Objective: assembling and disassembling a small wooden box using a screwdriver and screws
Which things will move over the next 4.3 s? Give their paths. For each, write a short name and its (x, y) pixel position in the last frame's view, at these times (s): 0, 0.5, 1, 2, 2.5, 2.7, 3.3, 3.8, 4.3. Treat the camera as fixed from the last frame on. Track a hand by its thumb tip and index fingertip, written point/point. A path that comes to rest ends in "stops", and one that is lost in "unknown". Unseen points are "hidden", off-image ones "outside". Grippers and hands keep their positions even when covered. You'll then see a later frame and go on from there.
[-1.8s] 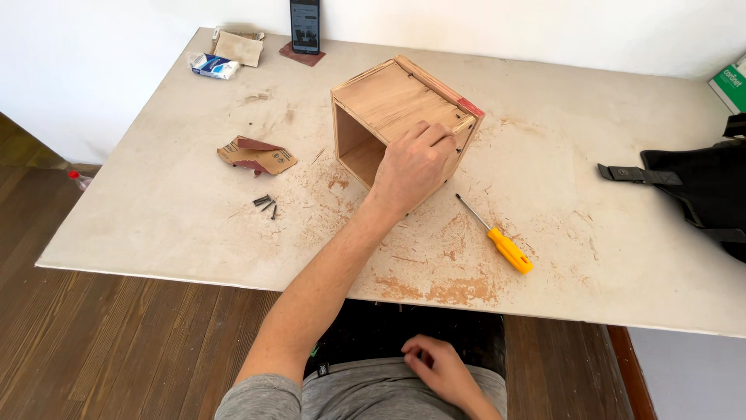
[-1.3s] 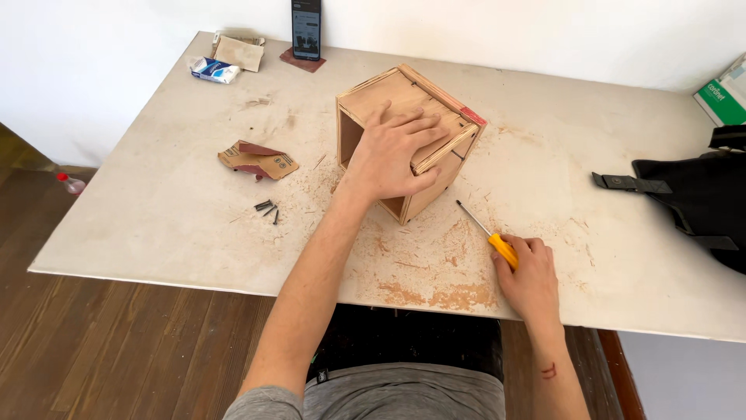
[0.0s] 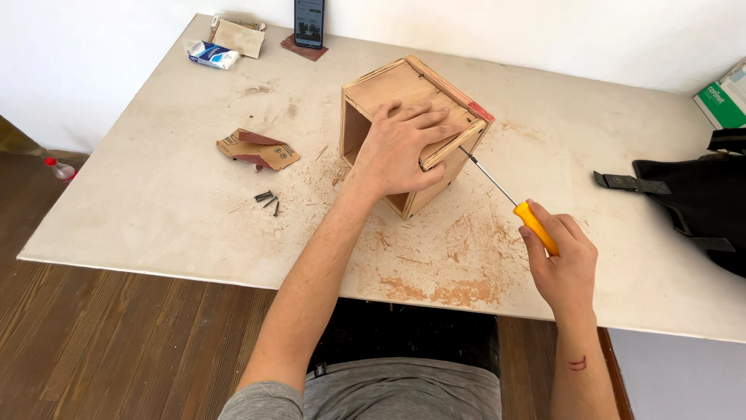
yellow-handled screwdriver: (522, 211) (527, 207) (535, 199) (535, 198) (540, 194) (536, 198) (538, 190) (533, 194) (530, 198)
left hand: (442, 169)/(459, 135) (441, 170)/(456, 136) (445, 163)/(463, 131) (456, 160)/(466, 130) (443, 169)/(462, 137) (447, 162)/(464, 134) (449, 158)/(468, 131) stops
right hand: (525, 227)/(534, 205) (523, 235)/(555, 203) (546, 220)/(568, 206) (535, 212)/(550, 197) (542, 206)/(553, 192) (550, 193)/(529, 205) (532, 206)/(551, 192) (526, 210)/(543, 194) (523, 217)/(540, 204)

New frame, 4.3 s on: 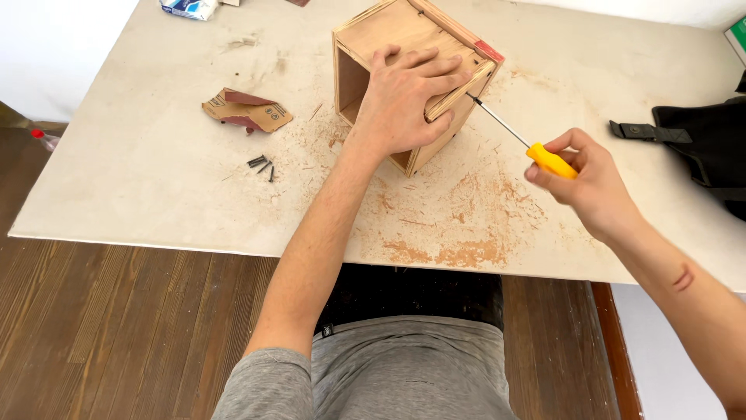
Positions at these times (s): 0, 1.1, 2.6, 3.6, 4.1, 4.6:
yellow-handled screwdriver: (536, 152) (540, 146) (549, 138) (541, 143) (540, 140) (537, 137)
right hand: (528, 173)/(547, 158) (536, 165)/(556, 142) (563, 127)/(568, 145) (543, 150)/(553, 155) (532, 144)/(546, 168) (530, 145)/(548, 130)

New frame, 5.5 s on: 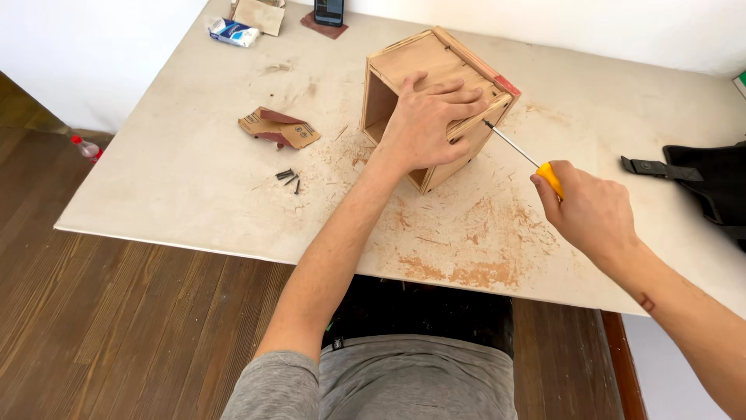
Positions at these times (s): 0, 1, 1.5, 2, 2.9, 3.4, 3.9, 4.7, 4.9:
right hand: (539, 179)/(557, 174) (545, 165)/(529, 184) (540, 166)/(533, 195) (540, 172)/(554, 161) (537, 174)/(550, 165) (545, 174)/(549, 166) (534, 189)/(550, 173) (540, 175)/(551, 170) (537, 182)/(553, 170)

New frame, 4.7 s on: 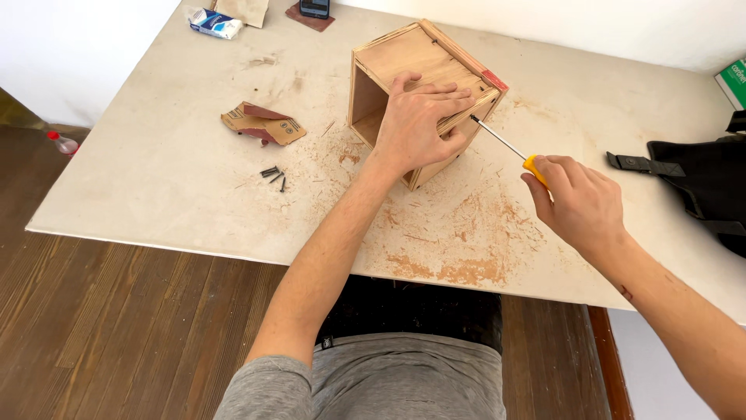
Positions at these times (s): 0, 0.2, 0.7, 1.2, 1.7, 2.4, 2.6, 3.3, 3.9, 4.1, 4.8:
yellow-handled screwdriver: (532, 165) (529, 166) (531, 164) (528, 162) (531, 162) (529, 163) (527, 167) (526, 163) (526, 163) (524, 170) (511, 218)
black screw: (474, 118) (472, 119) (476, 120) (477, 116) (475, 120) (475, 121) (478, 121) (480, 116) (478, 117) (409, 116) (409, 116)
left hand: (459, 126)/(473, 105) (459, 126)/(475, 104) (460, 127)/(474, 105) (459, 125)/(476, 102) (458, 128)/(475, 107) (458, 130)/(473, 107) (459, 129)/(475, 108) (459, 127)/(476, 105) (456, 128)/(476, 106) (455, 129)/(472, 107) (444, 130)/(392, 123)
right hand: (531, 170)/(542, 165) (527, 178)/(544, 165) (531, 169)/(539, 164) (533, 163)/(538, 170) (531, 165)/(543, 168) (526, 168)/(547, 169) (528, 167)/(539, 173) (523, 169)/(538, 169) (525, 162)/(541, 166) (529, 165)/(536, 174) (506, 228)/(514, 212)

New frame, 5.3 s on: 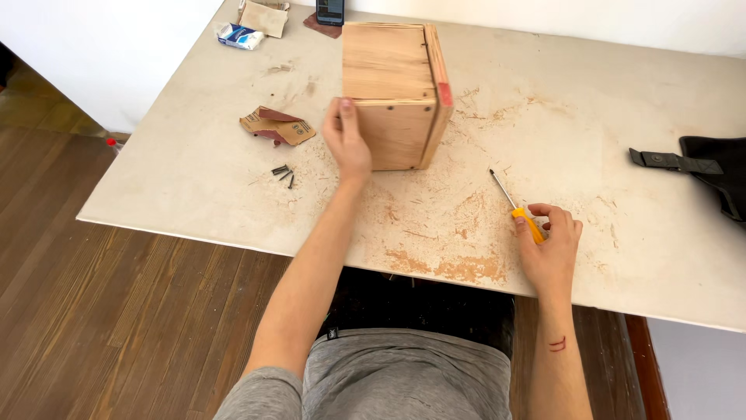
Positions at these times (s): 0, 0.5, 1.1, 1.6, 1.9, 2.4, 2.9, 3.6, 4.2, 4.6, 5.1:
small wooden box: (394, 96) (436, 115) (454, 113) (438, 110) (436, 109) (441, 109) (451, 101) stops
black screw: (291, 181) (291, 181) (291, 181) (291, 181) (289, 184) (364, 173) (477, 158) hidden hidden hidden (478, 157)
left hand: (343, 99)/(360, 114) (361, 80)/(378, 101) (385, 78)/(403, 96) (352, 134)/(358, 128) (271, 180)/(303, 175) (365, 170)/(366, 167) (480, 153)/(475, 149) (466, 150)/(473, 149) (469, 148)/(473, 145) (469, 150)/(476, 147) (471, 151)/(482, 143)
right hand: (519, 221)/(529, 211) (519, 222)/(529, 213) (473, 196)/(482, 162) (442, 153)/(446, 123) (439, 155)/(447, 121) (464, 165)/(479, 118) (464, 157)/(483, 116) (448, 162)/(485, 116) (493, 204)/(523, 164) (522, 213)/(522, 200) (526, 213)/(532, 196)

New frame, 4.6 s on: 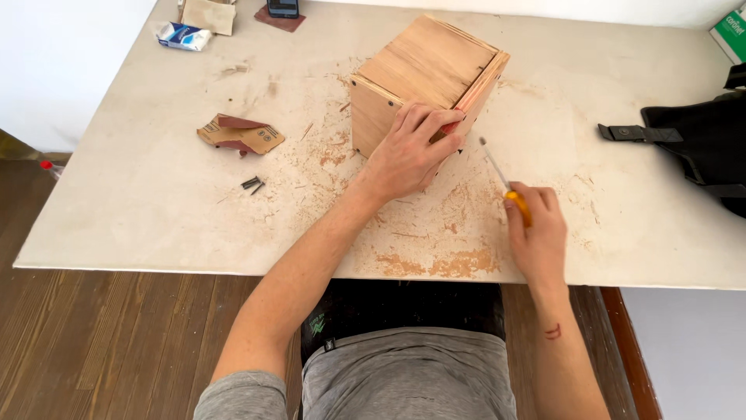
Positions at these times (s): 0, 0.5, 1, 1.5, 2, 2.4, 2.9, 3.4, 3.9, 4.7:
yellow-handled screwdriver: (513, 196) (522, 201) (522, 204) (521, 206) (528, 200) (536, 191) (529, 177) stops
black screw: hidden (463, 150) (462, 151) (463, 150) (462, 150) (463, 148) (451, 137) stops
left hand: (454, 144)/(459, 139) (455, 144)/(464, 134) (459, 146)/(461, 137) (458, 148)/(460, 138) (449, 144)/(455, 140) (450, 142)/(456, 139) (453, 145)/(461, 104) (448, 141)/(439, 98) stops
right hand: (508, 200)/(506, 187) (515, 202)/(521, 184) (517, 206)/(521, 189) (514, 208)/(523, 192) (527, 192)/(528, 195) (538, 210)/(555, 193) (542, 197)/(567, 177) (536, 202)/(552, 176) (533, 201)/(549, 179) (546, 170)/(525, 192)

